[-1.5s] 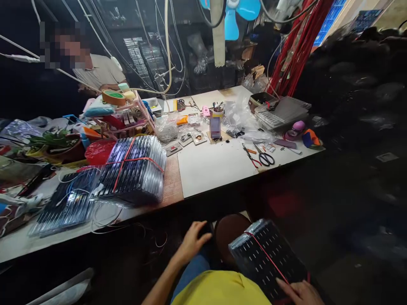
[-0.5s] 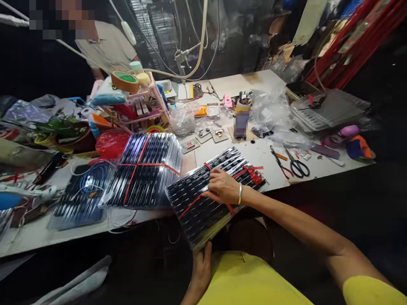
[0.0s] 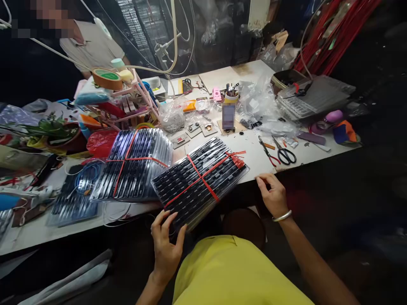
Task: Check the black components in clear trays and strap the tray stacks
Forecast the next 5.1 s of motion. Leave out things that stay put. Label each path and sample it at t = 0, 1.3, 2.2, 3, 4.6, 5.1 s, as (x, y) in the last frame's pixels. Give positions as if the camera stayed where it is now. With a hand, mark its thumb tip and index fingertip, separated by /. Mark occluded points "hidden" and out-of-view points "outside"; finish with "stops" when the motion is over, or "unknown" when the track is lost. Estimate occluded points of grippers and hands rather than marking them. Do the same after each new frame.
small black component: hidden hidden (244, 164) (272, 200) (224, 196) (247, 224)
small orange-handled blade: (270, 146) (270, 146) (270, 146) (270, 146) hidden (269, 227)
left hand: (182, 225)/(176, 215) (237, 179)/(233, 167) (233, 169)/(229, 167) (251, 198)/(249, 182) (224, 195)/(220, 187) (248, 229)/(246, 214)
right hand: (258, 178)/(255, 179) (256, 178)/(253, 170) (244, 164)/(243, 160) (277, 196)/(270, 195) (279, 147)/(279, 147) (272, 242)/(261, 228)

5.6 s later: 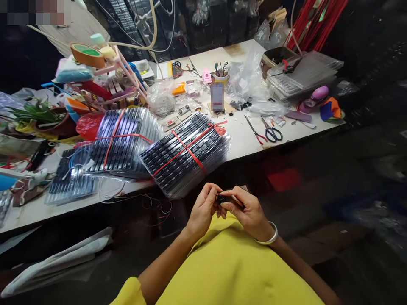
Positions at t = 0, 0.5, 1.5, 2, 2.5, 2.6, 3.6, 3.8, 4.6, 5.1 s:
small black component: (220, 199) (216, 195) (212, 198) (209, 208) (204, 207) (202, 202) (180, 176) (182, 175) (181, 179) (179, 176)
small orange-handled blade: (234, 201) (224, 201) (218, 209) (214, 214) (211, 220) (208, 218) (184, 180) stops
left hand: (215, 188)/(220, 193) (214, 195)/(216, 190) (207, 203)/(213, 192) (208, 213)/(213, 202) (203, 208)/(211, 204) (200, 201)/(209, 198) (183, 179)/(184, 169) (182, 178)/(186, 169) (181, 183)/(186, 172) (175, 174)/(187, 171)
right hand: (225, 203)/(221, 197) (225, 208)/(222, 194) (218, 203)/(218, 213) (221, 209)/(206, 200) (215, 209)/(200, 199) (214, 208)/(198, 197) (191, 186)/(185, 177) (194, 184)/(186, 176) (189, 186)/(185, 178) (193, 187)/(187, 177)

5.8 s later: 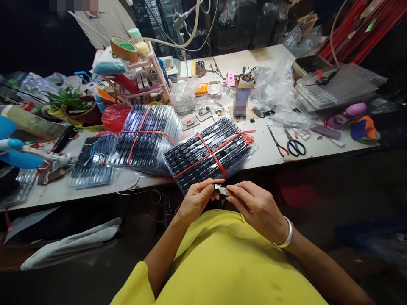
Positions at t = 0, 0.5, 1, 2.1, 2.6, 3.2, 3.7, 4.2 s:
left hand: (215, 185)/(224, 181) (216, 182)/(224, 177) (221, 182)/(229, 178) (219, 184)/(227, 178) (223, 187)/(226, 175) (225, 190)/(224, 179) (224, 188)/(223, 178) (223, 187)/(221, 178)
right hand: (231, 197)/(226, 189) (234, 198)/(227, 189) (236, 194)/(231, 187) (231, 193)/(226, 188) (236, 192)/(230, 185) (233, 192)/(228, 185) (231, 192)/(221, 179) (229, 189)/(221, 177)

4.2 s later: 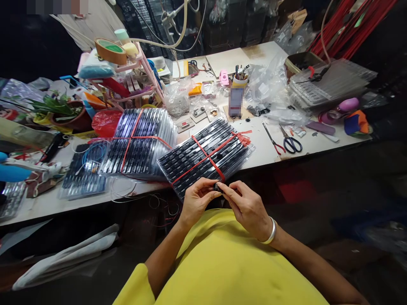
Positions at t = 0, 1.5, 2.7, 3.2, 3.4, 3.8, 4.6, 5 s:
small black component: (216, 187) (246, 197) (246, 201) (238, 208) (230, 214) (221, 227) (245, 220) (221, 211)
small orange-handled blade: (223, 191) (252, 200) (250, 206) hidden hidden hidden (272, 229) (266, 151)
left hand: (221, 193)/(219, 184) (247, 202)/(251, 194) (247, 207)/(250, 197) (240, 216)/(243, 199) (233, 223)/(231, 206) (224, 231)/(224, 216) (245, 215)/(246, 216) (222, 205)/(222, 206)
right hand: (228, 195)/(218, 183) (260, 215)/(253, 197) (262, 223)/(248, 204) unknown

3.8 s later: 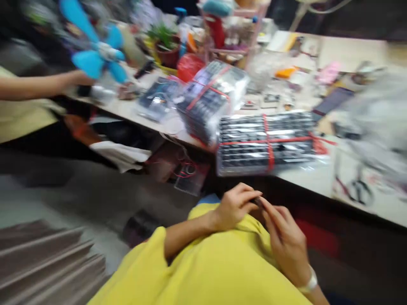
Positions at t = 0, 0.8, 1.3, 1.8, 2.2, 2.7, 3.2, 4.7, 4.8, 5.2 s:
small black component: (258, 202) (289, 214) (271, 190) (269, 153) (271, 152) (291, 167) (294, 168) (289, 173) (286, 170) hidden
small orange-handled blade: hidden (294, 232) (331, 172) (325, 169) stops
left hand: (260, 207)/(266, 196) (293, 209)/(289, 211) (277, 186)/(271, 187) (272, 159)/(268, 150) (273, 156)/(268, 149) (287, 173)/(287, 163) (292, 176)/(292, 164) (294, 181)/(289, 169) (293, 182)/(286, 170) unknown
right hand: (268, 220)/(263, 200) (311, 247)/(312, 229) (336, 174)/(338, 171) (312, 144)/(311, 146) (292, 151)/(291, 148) (296, 178)/(306, 167) (297, 179)/(307, 166) (291, 183)/(294, 176) (287, 174)/(286, 168) unknown

